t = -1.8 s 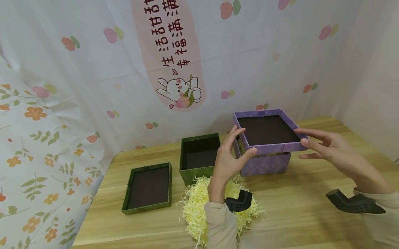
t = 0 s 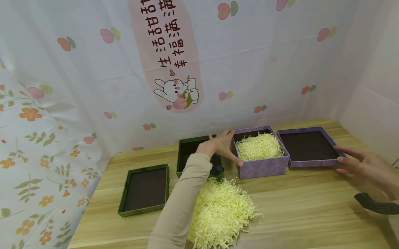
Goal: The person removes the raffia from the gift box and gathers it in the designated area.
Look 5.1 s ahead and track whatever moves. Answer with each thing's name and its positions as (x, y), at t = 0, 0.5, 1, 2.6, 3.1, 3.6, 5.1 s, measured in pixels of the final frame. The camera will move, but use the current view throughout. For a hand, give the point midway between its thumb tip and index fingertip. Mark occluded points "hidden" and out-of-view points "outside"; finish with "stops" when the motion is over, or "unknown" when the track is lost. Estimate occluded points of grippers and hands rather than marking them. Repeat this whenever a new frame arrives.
bunch of yellow raffia: (259, 147) (259, 147) (259, 147) hidden (249, 150) hidden (266, 142)
right hand: (342, 153) (335, 154) (336, 138) unknown

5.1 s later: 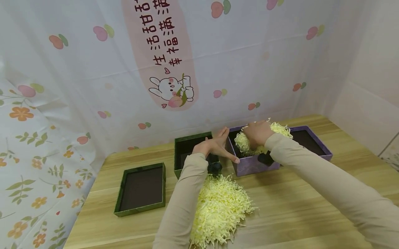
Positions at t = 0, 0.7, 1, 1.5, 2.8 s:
bunch of yellow raffia: (261, 138) (269, 142) (275, 157) (272, 193) (268, 201)
right hand: (253, 140) (261, 137) (267, 151) (263, 188) (282, 163)

